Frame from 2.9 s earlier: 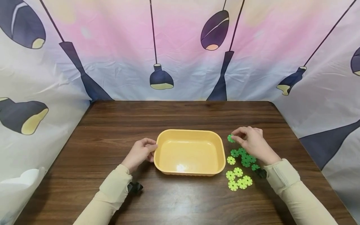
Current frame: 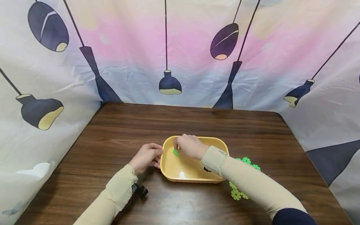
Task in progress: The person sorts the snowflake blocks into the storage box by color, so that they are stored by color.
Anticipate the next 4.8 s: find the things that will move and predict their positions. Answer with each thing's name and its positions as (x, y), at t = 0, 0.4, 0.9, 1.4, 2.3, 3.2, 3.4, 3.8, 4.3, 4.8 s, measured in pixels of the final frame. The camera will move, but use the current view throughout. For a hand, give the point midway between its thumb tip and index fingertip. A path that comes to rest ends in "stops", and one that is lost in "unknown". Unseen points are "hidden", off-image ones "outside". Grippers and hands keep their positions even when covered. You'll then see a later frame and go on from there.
right hand: (171, 153) (170, 152) (170, 152) (176, 147) (236, 136) (235, 161) stops

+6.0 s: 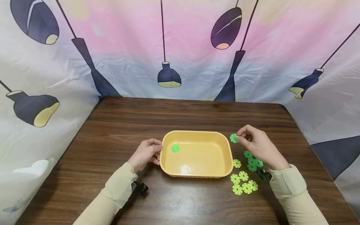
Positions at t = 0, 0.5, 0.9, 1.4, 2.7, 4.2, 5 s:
green snowflake block: (234, 138) (213, 141) (202, 151) (192, 149) (185, 147) stops
right hand: (232, 138) (209, 141) (197, 152) (191, 155) (186, 154) (227, 137) (242, 154)

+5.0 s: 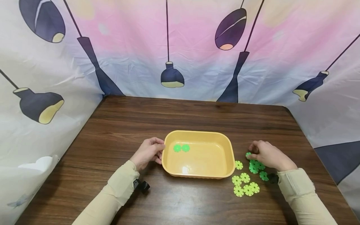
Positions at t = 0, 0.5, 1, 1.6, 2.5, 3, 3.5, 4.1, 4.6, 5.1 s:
green snowflake block: (249, 156) (248, 156) (248, 155) (246, 154) (214, 144) (200, 147) (195, 148) stops
right hand: (244, 155) (245, 158) (244, 157) (243, 154) (209, 144) (197, 151) (192, 154) (192, 155) (193, 156) (199, 151)

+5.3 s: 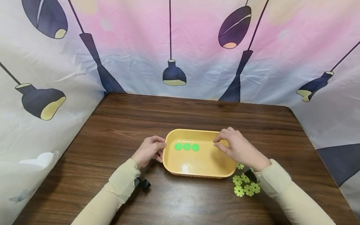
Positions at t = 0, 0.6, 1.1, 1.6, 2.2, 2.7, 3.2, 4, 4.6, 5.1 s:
green snowflake block: (254, 165) (254, 165) (254, 165) (254, 164) (253, 164) (254, 164) (251, 149) (212, 148) (206, 147) (205, 149)
right hand: (210, 145) (242, 151) (250, 165) (250, 166) (248, 166) (251, 167) (245, 151) (207, 149) (203, 148) (201, 149)

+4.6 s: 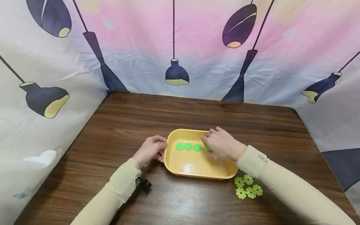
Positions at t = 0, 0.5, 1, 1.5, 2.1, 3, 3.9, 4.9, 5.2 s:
green snowflake block: (266, 169) (266, 169) (266, 169) (266, 169) (266, 169) (266, 167) (242, 141) (216, 150) (216, 150)
right hand: (205, 148) (203, 150) (208, 155) (216, 144) (257, 159) (261, 168) (239, 142) (211, 150) (212, 150)

